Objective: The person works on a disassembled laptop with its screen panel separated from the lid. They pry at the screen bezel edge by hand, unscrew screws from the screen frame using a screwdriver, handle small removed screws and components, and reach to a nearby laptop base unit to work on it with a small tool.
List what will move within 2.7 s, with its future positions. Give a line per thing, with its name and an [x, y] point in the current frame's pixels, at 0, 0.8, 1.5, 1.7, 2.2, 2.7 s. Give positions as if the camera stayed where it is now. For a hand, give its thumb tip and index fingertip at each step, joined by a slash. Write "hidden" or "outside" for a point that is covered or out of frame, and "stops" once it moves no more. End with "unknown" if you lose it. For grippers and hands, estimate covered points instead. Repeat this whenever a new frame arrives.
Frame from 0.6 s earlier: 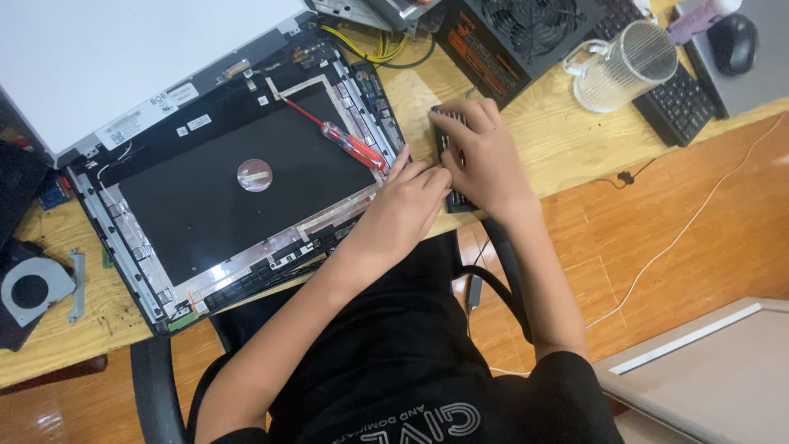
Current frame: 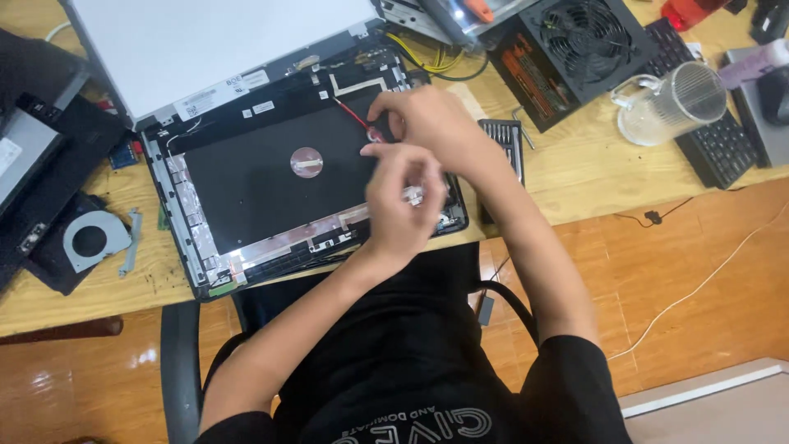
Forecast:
red-handled screwdriver: [371, 130] [294, 171] [288, 189] [288, 188] [292, 186] [312, 181]
left hand: [433, 164]/[429, 166] [229, 181]/[241, 184] [224, 184]/[242, 183] [226, 185]/[243, 183] [230, 186]/[244, 184] [213, 186]/[236, 183]
right hand: [381, 148]/[379, 119] [305, 190]/[284, 162] [294, 201]/[270, 182] [297, 201]/[274, 182] [303, 198]/[278, 179] [319, 193]/[318, 154]

